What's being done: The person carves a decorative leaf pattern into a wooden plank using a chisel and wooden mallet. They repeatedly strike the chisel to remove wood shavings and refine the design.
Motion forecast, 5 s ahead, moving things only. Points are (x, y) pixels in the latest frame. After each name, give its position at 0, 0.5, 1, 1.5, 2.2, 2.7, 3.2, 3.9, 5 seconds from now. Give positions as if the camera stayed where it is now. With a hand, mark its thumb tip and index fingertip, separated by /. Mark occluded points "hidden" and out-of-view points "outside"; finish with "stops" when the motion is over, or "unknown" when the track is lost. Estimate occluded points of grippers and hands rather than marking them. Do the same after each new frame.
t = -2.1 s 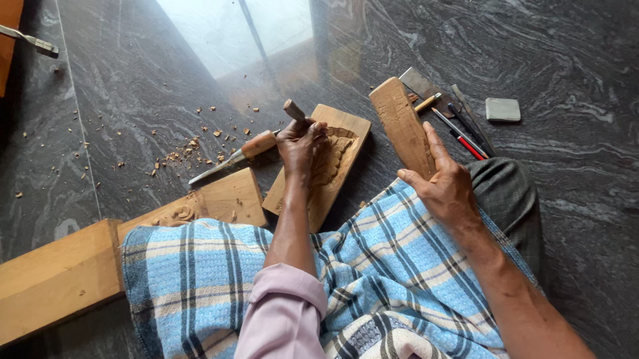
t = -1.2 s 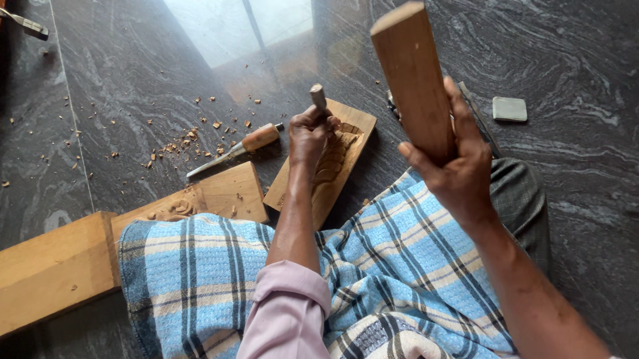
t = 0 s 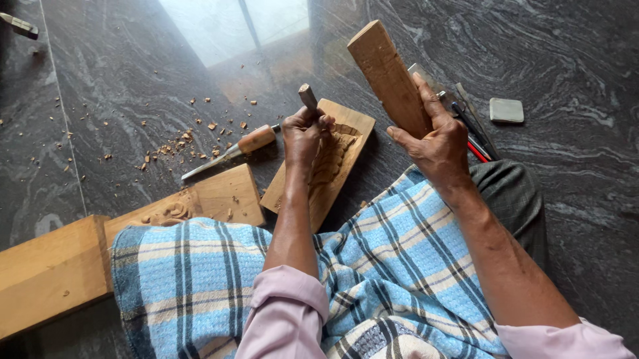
flat wooden mallet: (390, 82) (386, 83) (381, 87) (376, 81) (395, 71) (396, 95) (392, 97) (374, 73) (415, 102)
slim carving chisel with brown handle: (312, 104) (313, 107) (316, 108) (321, 110) (292, 103) (306, 112) (311, 112) (316, 112) (286, 108)
left hand: (328, 113)/(329, 114) (330, 117)/(329, 117) (333, 118)/(334, 119) (337, 120)/(337, 122) (309, 103)/(309, 102) (322, 120)/(326, 118) (328, 121)/(330, 119) (332, 124)/(334, 123) (312, 109)/(312, 105)
right hand: (388, 132)/(418, 75) (385, 134)/(413, 79) (383, 136)/(408, 81) (380, 131)/(405, 75) (393, 122)/(428, 65) (396, 144)/(424, 87) (394, 146)/(420, 90) (384, 118)/(407, 64) (408, 144)/(439, 94)

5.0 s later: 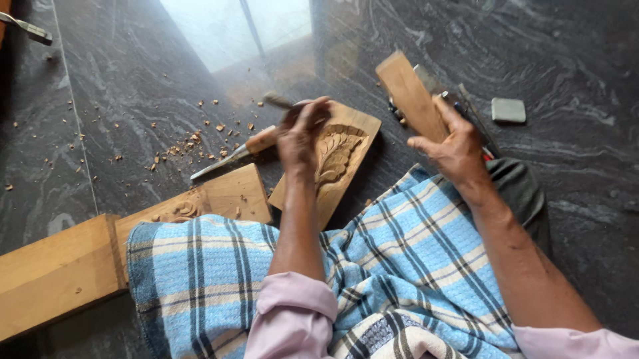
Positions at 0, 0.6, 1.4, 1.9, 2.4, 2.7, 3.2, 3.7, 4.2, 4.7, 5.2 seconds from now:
flat wooden mallet: (412, 99) (392, 123) (393, 125) (363, 109) (369, 117) (376, 120) (427, 118) (397, 124) (377, 110) (379, 123) (376, 113)
slim carving chisel with brown handle: (290, 107) (306, 118) (375, 160) (259, 123) (294, 132) (293, 135) (287, 142) (281, 135) (330, 184) (287, 154) (257, 109)
short wooden plank with leaf carving: (326, 165) (326, 165) (326, 165) (328, 172) (327, 171) (330, 178) (333, 178) (333, 178) (327, 175) (321, 166) (317, 160)
left hand: (314, 107)/(314, 103) (314, 130)/(322, 128) (365, 177)/(372, 178) (277, 123)/(282, 121) (309, 137)/(314, 143) (312, 138)/(315, 143) (302, 149)/(307, 146) (287, 147)/(294, 148) (330, 196)/(323, 198) (289, 169)/(289, 172) (272, 118)/(273, 115)
right hand: (406, 139)/(434, 91) (388, 155)/(399, 133) (388, 152)/(396, 144) (373, 147)/(386, 125) (380, 157)/(393, 136) (384, 160)/(395, 140) (420, 156)/(419, 144) (396, 157)/(400, 149) (374, 153)/(400, 132) (378, 169)/(404, 151) (372, 151)/(389, 138)

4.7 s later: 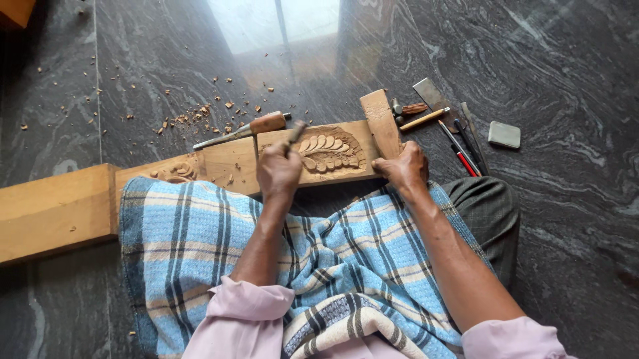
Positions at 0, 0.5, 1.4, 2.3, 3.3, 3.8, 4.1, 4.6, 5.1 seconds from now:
flat wooden mallet: (381, 125) (380, 114) (406, 103) (403, 100) (400, 57) (413, 76) (414, 75) (412, 75) (389, 87)
slim carving chisel with brown handle: (293, 139) (272, 90) (323, 127) (348, 114) (352, 116) (346, 85) (349, 109) (353, 112) (355, 114)
left hand: (292, 152)/(292, 155) (284, 101)/(286, 99) (340, 129)/(339, 135) (349, 127)/(347, 122) (352, 132)/(353, 121) (346, 104)/(349, 101) (351, 122)/(351, 116) (353, 129)/(349, 123) (353, 131)/(354, 121)
right hand: (374, 166)/(400, 154) (371, 149)/(388, 139) (392, 142)/(410, 133) (387, 137)/(405, 130) (398, 97)/(415, 48) (409, 122)/(432, 76) (407, 120)/(427, 74) (404, 119)/(424, 74) (397, 123)/(409, 78)

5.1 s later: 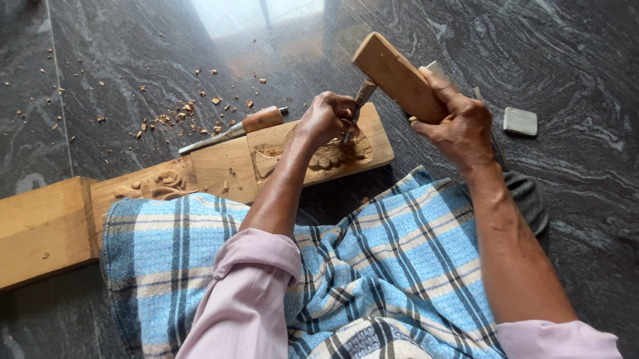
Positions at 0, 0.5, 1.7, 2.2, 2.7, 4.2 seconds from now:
flat wooden mallet: (400, 79) (405, 69) (401, 74) (436, 58) (423, 65) (431, 61)
slim carving chisel with brown handle: (357, 110) (357, 110) (358, 111) (340, 100) (352, 111) (345, 111)
left hand: (356, 130)/(356, 118) (357, 129)/(357, 117) (355, 132)/(355, 122) (342, 117)/(345, 106) (353, 131)/(350, 122) (347, 127)/(350, 117)
right hand: (410, 122)/(426, 68) (414, 114)/(432, 60) (415, 113)/(427, 66) (430, 108)/(457, 55) (422, 113)/(444, 61) (426, 112)/(454, 58)

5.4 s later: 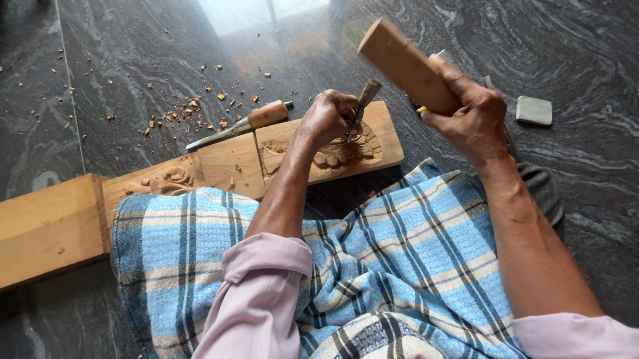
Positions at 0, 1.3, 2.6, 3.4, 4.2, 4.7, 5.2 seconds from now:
flat wooden mallet: (409, 68) (409, 106) (408, 107) (411, 101) (390, 145) (431, 114) (431, 110)
slim carving chisel with brown handle: (361, 109) (338, 98) (337, 136) (339, 134) (349, 151) (314, 130) (333, 134)
left hand: (355, 129)/(356, 119) (347, 110)/(350, 105) (346, 148)/(348, 145) (349, 140)/(353, 139) (350, 149)/(355, 155) (336, 134)/(335, 130) (350, 140)/(353, 135)
right hand: (423, 109)/(436, 58) (412, 146)/(419, 121) (413, 149)/(423, 115) (419, 141)/(426, 108) (421, 179)/(430, 155) (427, 167)/(472, 120) (427, 166)/(471, 109)

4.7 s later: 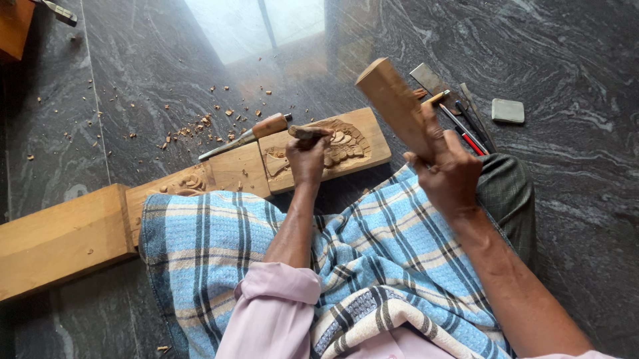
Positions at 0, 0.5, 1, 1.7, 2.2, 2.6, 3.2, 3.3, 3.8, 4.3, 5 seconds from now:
flat wooden mallet: (397, 108) (397, 104) (393, 103) (369, 117) (352, 125) (380, 103) (379, 104) (377, 106) (356, 120) (377, 111) (398, 100)
slim carving chisel with brown handle: (310, 133) (325, 135) (334, 134) (338, 131) (346, 147) (320, 129) (338, 130) (342, 133) (348, 145) (337, 134) (311, 128)
left hand: (328, 135)/(327, 132) (340, 139)/(342, 134) (344, 138)/(346, 134) (346, 136)/(348, 134) (346, 135)/(350, 139) (336, 133)/(336, 127) (349, 133)/(353, 133) (348, 133)/(352, 138) (348, 137)/(348, 141) (346, 129)/(350, 133) (326, 126)/(328, 125)
right hand: (401, 153)/(426, 108) (401, 152)/(425, 99) (396, 152)/(422, 100) (389, 151)/(401, 110) (389, 146)/(378, 123) (395, 144)/(417, 102) (393, 145)/(417, 102) (392, 146)/(415, 103) (391, 146)/(386, 121) (404, 139)/(405, 103) (404, 147)/(427, 94)

